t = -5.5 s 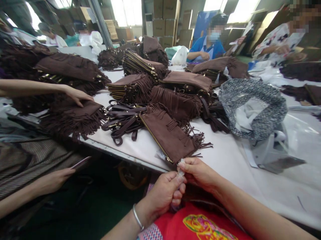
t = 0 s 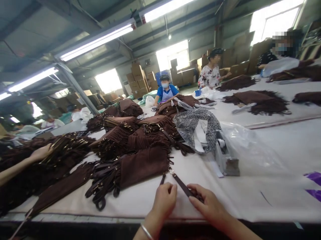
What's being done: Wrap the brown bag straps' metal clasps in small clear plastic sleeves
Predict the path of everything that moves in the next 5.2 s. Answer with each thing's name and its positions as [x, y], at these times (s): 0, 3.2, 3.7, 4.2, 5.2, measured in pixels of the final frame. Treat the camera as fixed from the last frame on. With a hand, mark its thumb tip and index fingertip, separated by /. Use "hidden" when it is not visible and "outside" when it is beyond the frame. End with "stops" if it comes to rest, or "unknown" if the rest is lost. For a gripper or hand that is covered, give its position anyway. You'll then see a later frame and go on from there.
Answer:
brown fringed bag with strap: [144, 166] hidden hidden [139, 171] [136, 177]
small clear plastic sleeve: hidden [198, 130] [197, 133] [195, 137] [195, 223]
right hand: [191, 198]/[186, 189] [198, 141]/[199, 140] unknown

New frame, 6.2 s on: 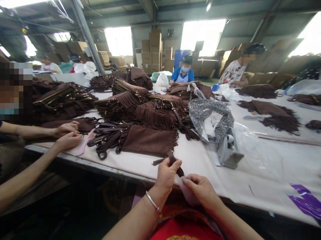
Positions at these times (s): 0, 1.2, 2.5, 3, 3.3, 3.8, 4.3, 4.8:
brown fringed bag with strap: [149, 141] [150, 141] [150, 142] [153, 147] stops
small clear plastic sleeve: [188, 191] [190, 189] [195, 203] [194, 200] [193, 199] [192, 196] [185, 192] [185, 187]
right hand: [183, 180]/[184, 185] [186, 177]/[186, 178] [187, 183]/[188, 190] [181, 175]/[184, 179] unknown

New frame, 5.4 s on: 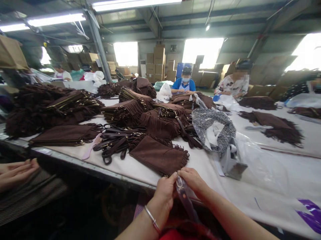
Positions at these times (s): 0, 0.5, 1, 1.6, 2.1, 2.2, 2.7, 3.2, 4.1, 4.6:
small clear plastic sleeve: [186, 199] [188, 200] [187, 200] [185, 196] [170, 206] [170, 206] [164, 198] [169, 193] stops
left hand: [178, 172]/[177, 176] [178, 169]/[177, 174] [176, 171]/[173, 174] [181, 184]/[183, 186] [176, 195]/[177, 197] [174, 191]/[175, 195] [174, 170]/[174, 177] [171, 179]/[175, 186] [173, 184]/[171, 192] [170, 196]/[168, 205]
right hand: [179, 171]/[182, 178] [186, 194]/[189, 203] [181, 181]/[182, 189] [178, 178]/[180, 185] [172, 174]/[175, 179] [171, 172]/[175, 177] [170, 166]/[175, 171] [171, 168]/[175, 174] [175, 169]/[172, 177] [171, 171]/[175, 172]

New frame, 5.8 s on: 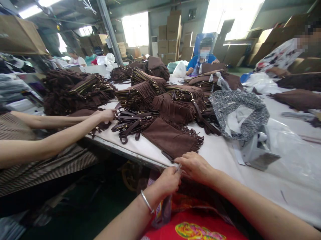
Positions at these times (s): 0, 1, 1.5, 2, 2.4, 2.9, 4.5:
small clear plastic sleeve: [177, 171] [182, 165] [182, 165] [183, 164] [182, 168] [178, 170] [179, 179]
piece of clear tape: hidden hidden [272, 145] [267, 162] [187, 168] [178, 171] hidden
right hand: [181, 168]/[178, 165] [290, 147]/[289, 143] [274, 146]/[276, 149] [266, 165]/[270, 169] [188, 170]/[191, 178] [181, 170]/[183, 175] [181, 178]/[182, 183]

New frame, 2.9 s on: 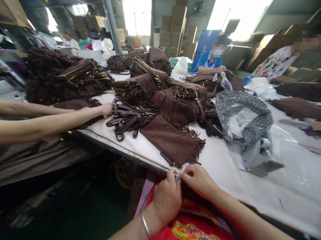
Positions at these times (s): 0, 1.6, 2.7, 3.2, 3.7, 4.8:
small clear plastic sleeve: [180, 174] [180, 185] [178, 185] [174, 197] [179, 190] [178, 189]
right hand: [183, 175]/[184, 181] [183, 185]/[184, 190] [179, 187]/[179, 190] [178, 187]/[179, 192] [176, 186]/[179, 194] [178, 179]/[180, 192]

